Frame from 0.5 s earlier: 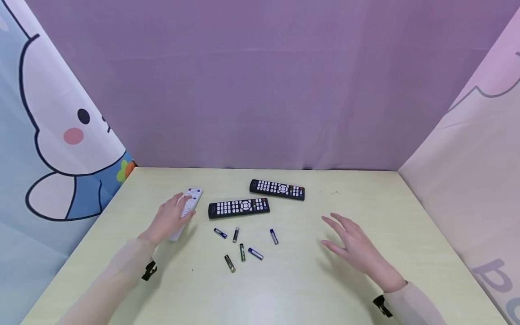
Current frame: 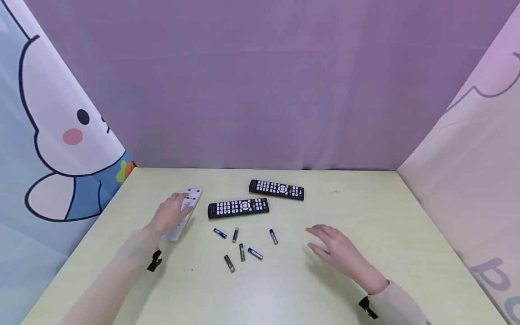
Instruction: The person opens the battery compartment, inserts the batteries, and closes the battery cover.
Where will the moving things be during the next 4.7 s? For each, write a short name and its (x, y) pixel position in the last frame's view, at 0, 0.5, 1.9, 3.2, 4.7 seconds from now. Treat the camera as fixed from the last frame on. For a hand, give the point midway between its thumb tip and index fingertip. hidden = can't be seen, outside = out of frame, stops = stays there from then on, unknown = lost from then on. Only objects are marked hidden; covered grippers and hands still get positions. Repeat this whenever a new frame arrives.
white remote control: (184, 214) (184, 214) (187, 208) (213, 202) (237, 214)
left hand: (187, 201) (188, 204) (185, 197) (206, 195) (219, 202)
right hand: (306, 237) (295, 243) (282, 246) (264, 240) (251, 239)

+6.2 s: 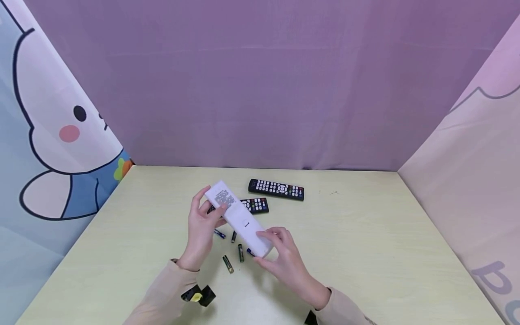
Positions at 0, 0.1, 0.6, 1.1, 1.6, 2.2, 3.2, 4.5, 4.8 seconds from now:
white battery cover: (256, 237) (256, 237) (259, 239) (259, 241) (259, 243) (260, 243) (262, 245) (274, 232) (280, 227)
left hand: (214, 197) (214, 197) (218, 198) (223, 199) (227, 199) (229, 200) (229, 200) (218, 199) (215, 200)
right hand: (255, 248) (256, 247) (254, 243) (251, 242) (251, 244) (252, 246) (256, 247) (271, 231) (277, 227)

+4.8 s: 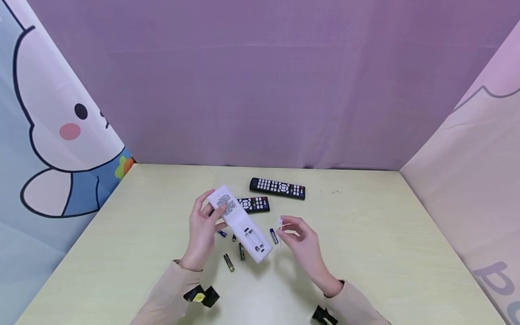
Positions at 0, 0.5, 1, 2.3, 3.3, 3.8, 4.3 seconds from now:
white remote control: (240, 224) (232, 226) (226, 228) (220, 227) stops
white battery cover: (281, 226) (295, 226) (304, 229) (305, 235) hidden hidden hidden
left hand: (216, 199) (207, 202) (201, 205) (193, 206) stops
right hand: (278, 226) (291, 224) (300, 226) (302, 236) (292, 229) (279, 228) (271, 233)

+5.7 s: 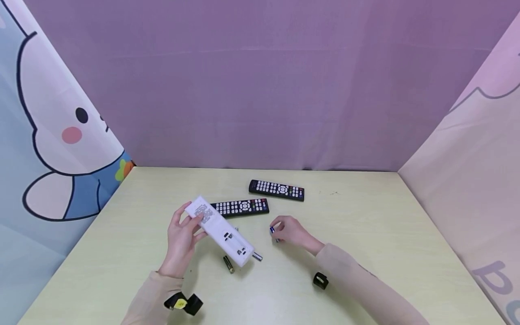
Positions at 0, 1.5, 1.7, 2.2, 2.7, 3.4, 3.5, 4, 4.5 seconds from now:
white remote control: (220, 231) (228, 231) (230, 230) (235, 229) stops
blue battery: (274, 235) (267, 229) (265, 230) (259, 234) (256, 237) (255, 240) (255, 240) (254, 243) (255, 245)
left hand: (192, 210) (200, 210) (203, 209) (209, 208) (212, 208) stops
right hand: (270, 233) (264, 225) (262, 225) (257, 230) (252, 235) (251, 239) (251, 239) (251, 243) (249, 251)

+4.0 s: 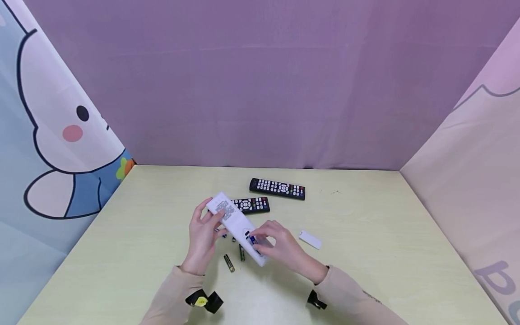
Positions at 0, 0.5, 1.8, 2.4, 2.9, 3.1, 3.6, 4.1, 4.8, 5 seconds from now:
white remote control: (239, 228) (238, 227) (239, 229) (239, 230) (237, 229) (236, 228) (226, 231) (217, 232) (209, 234) (209, 234)
blue battery: (254, 242) (255, 244) (254, 246) (254, 247) (251, 246) (249, 245) (239, 247) (230, 247) (223, 248) (222, 248)
left hand: (214, 206) (213, 205) (214, 206) (213, 207) (211, 207) (210, 207) (200, 209) (191, 210) (182, 212) (181, 212)
right hand: (251, 242) (249, 250) (251, 254) (250, 256) (249, 255) (248, 253) (253, 242) (254, 242) (251, 249) (251, 251)

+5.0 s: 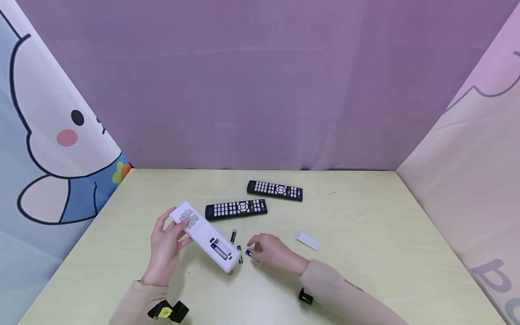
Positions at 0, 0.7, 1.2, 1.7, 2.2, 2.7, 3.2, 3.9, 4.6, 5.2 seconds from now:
white remote control: (206, 237) (205, 237) (204, 238) (205, 238) (206, 238) (208, 238) (212, 238) (219, 236) (225, 236) (227, 234)
blue battery: (219, 251) (218, 252) (218, 252) (219, 252) (220, 252) (221, 253) (225, 253) (232, 251) (238, 249) (240, 249)
blue battery: (253, 255) (251, 254) (252, 252) (253, 245) (256, 239) (257, 240) (255, 239) (250, 246) (249, 249) (245, 246)
left hand: (178, 215) (176, 217) (176, 217) (177, 216) (179, 216) (181, 217) (185, 216) (191, 214) (197, 214) (199, 213)
right hand: (248, 253) (248, 255) (250, 255) (250, 248) (252, 241) (253, 237) (254, 237) (251, 248) (250, 253) (250, 254)

